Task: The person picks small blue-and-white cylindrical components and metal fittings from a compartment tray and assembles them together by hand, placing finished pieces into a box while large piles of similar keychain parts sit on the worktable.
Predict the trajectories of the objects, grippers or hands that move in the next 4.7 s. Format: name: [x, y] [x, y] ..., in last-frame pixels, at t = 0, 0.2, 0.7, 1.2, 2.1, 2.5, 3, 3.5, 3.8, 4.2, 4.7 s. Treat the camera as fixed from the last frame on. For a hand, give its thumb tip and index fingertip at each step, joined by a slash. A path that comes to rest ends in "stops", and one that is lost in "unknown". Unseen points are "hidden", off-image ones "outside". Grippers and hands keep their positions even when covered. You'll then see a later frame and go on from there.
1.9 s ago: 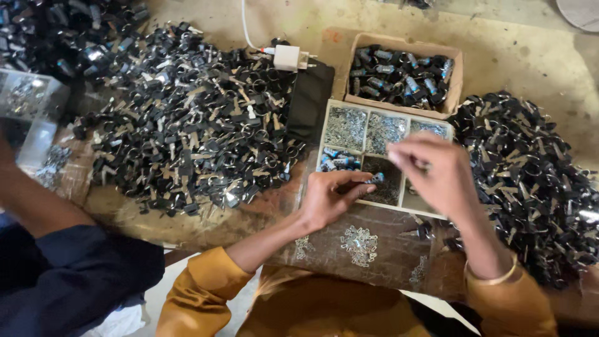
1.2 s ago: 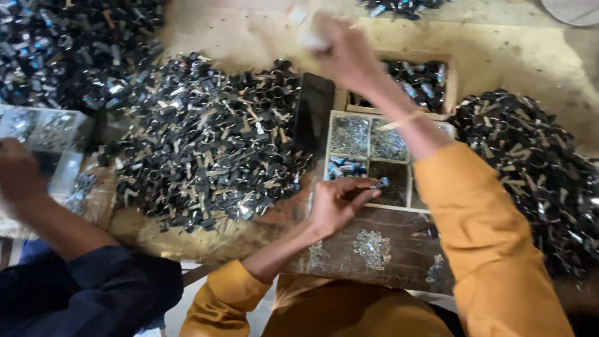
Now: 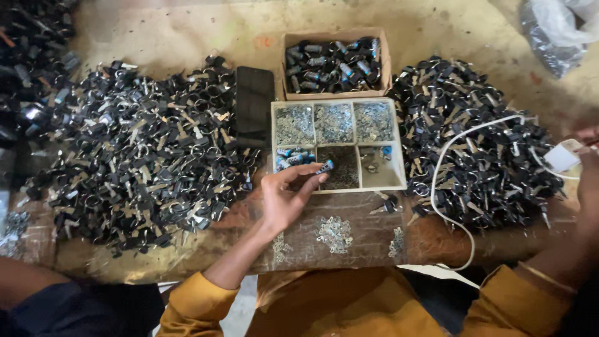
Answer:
blue-and-silver lock cylinder: [325, 168] [325, 168] [328, 170] [329, 172] [328, 177] [330, 177] [328, 178] [334, 176] stops
left hand: [321, 178]/[318, 166] [321, 177]/[320, 166] [323, 180]/[321, 168] [326, 181]/[322, 170] [328, 184]/[325, 173] stops
right hand: [569, 124]/[569, 126] [501, 156]/[502, 155] [351, 173]/[355, 170] [347, 165]/[350, 158] [336, 177]/[335, 170] [338, 174]/[338, 169] [337, 180]/[334, 171] [349, 167]/[350, 163] [342, 175]/[336, 171] [340, 178]/[336, 170] [348, 166]/[342, 157]

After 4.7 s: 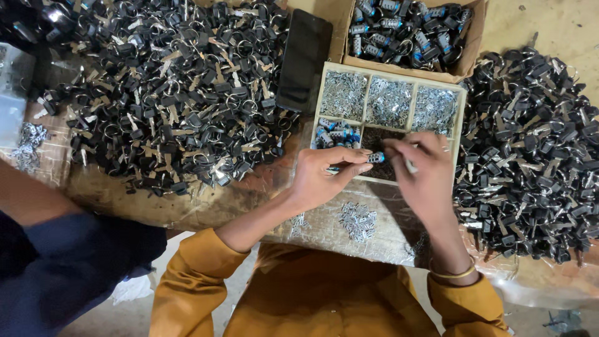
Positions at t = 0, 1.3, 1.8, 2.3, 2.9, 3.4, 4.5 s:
blue-and-silver lock cylinder: [374, 158] [372, 160] [375, 158] [372, 160] [339, 254] [342, 253] [343, 251]
left hand: [364, 165]/[363, 157] [365, 168]/[364, 158] [366, 167]/[366, 158] [362, 169]/[359, 162] [331, 262]/[332, 249] [335, 262]/[333, 250] [336, 259]/[334, 250]
right hand: [391, 151]/[388, 140] [382, 163]/[386, 155] [400, 173]/[399, 159] [417, 223]/[421, 209] [396, 265]/[416, 246] [372, 272]/[378, 269] [365, 263]/[380, 247]

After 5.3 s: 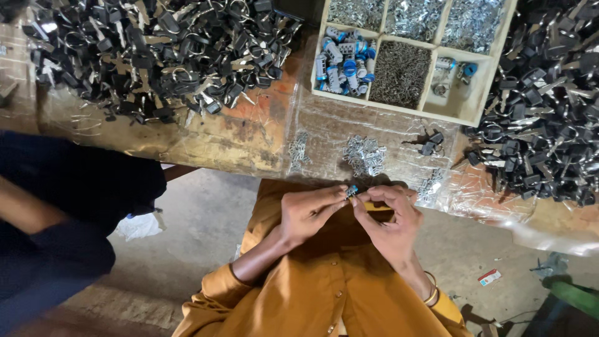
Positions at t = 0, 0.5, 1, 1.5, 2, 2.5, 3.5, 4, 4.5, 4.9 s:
blue-and-silver lock cylinder: [351, 192] [367, 213] [343, 189] [347, 189] [344, 192] [338, 186] [317, 180] [306, 176] [327, 182] [323, 183]
left hand: [343, 202]/[343, 193] [357, 222]/[356, 212] [334, 198]/[332, 190] [339, 198]/[337, 187] [335, 201]/[335, 191] [331, 196]/[330, 185] [310, 188]/[306, 181] [303, 188]/[297, 176] [323, 193]/[319, 181] [311, 195]/[314, 190]
right hand: [358, 200]/[372, 191] [409, 202]/[416, 192] [382, 212]/[382, 208] [355, 196]/[363, 189] [350, 199]/[350, 187] [365, 197]/[363, 194] [334, 186]/[327, 169] [340, 193]/[333, 179] [334, 193]/[340, 183] [328, 196]/[334, 192]

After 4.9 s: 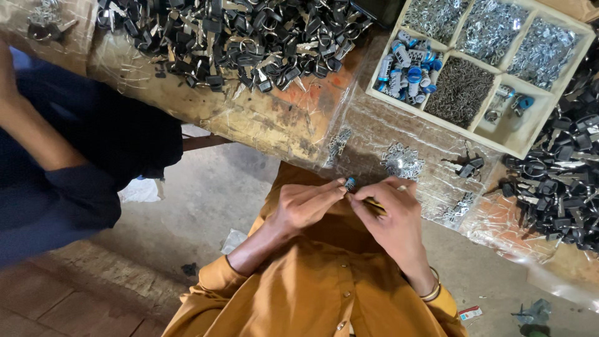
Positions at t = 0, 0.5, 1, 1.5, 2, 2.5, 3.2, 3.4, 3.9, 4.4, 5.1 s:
blue-and-silver lock cylinder: [349, 184] [352, 190] [351, 198] [330, 176] [359, 187] [366, 186] [371, 205] [367, 205] [375, 208] [378, 205] [386, 200]
black-headed keys on a ring: [469, 166] [469, 166] [469, 166] [469, 166] [469, 166] [469, 166] [469, 166] [469, 166] [469, 166] [469, 166] [458, 216]
left hand: [334, 194]/[340, 189] [342, 202]/[343, 188] [345, 204]/[346, 191] [324, 186]/[321, 175] [351, 194]/[354, 180] [352, 197]/[358, 185] [365, 207]/[363, 201] [365, 209]/[352, 200] [370, 208]/[357, 193] [374, 204]/[345, 195] [378, 196]/[345, 186]
right hand: [352, 198]/[360, 195] [354, 207]/[352, 194] [359, 210]/[356, 198] [348, 193]/[354, 171] [390, 192]/[391, 184] [366, 197]/[378, 186] [374, 215]/[379, 194] [377, 217]/[377, 197] [380, 216]/[384, 199] [383, 212]/[388, 196] [437, 212]/[448, 204]

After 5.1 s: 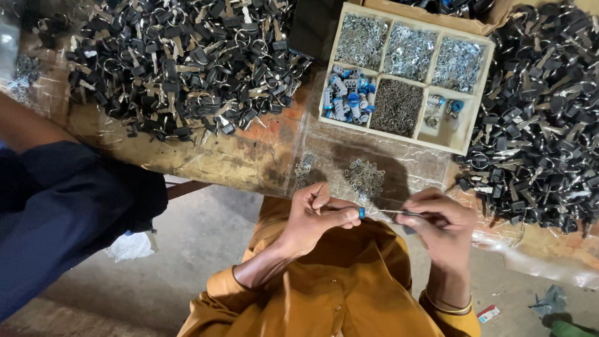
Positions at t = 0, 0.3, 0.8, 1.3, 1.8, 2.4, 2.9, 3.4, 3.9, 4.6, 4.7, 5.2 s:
black-headed keys on a ring: [421, 217] [390, 220] [371, 217] hidden hidden hidden hidden hidden hidden hidden hidden hidden
blue-and-silver lock cylinder: [436, 100] [436, 100] [436, 100] [436, 100] [436, 100] hidden hidden [403, 107] [382, 104] [385, 110] [385, 111] [387, 114]
black-headed keys on a ring: hidden hidden hidden hidden [479, 160] [530, 188] [495, 180] [460, 172] [429, 165] hidden hidden hidden
left hand: [349, 211]/[319, 207] [348, 209]/[319, 205] [347, 217]/[317, 211] [353, 232]/[339, 225] [350, 203]/[343, 198] [417, 110]/[429, 101] [425, 113]/[442, 98] [406, 116]/[401, 99] [378, 116]/[381, 97] [380, 119]/[381, 102] [380, 120]/[381, 102] [381, 124]/[382, 108]
right hand: [405, 217]/[412, 207] [387, 220]/[385, 212] [370, 224]/[365, 215] unknown

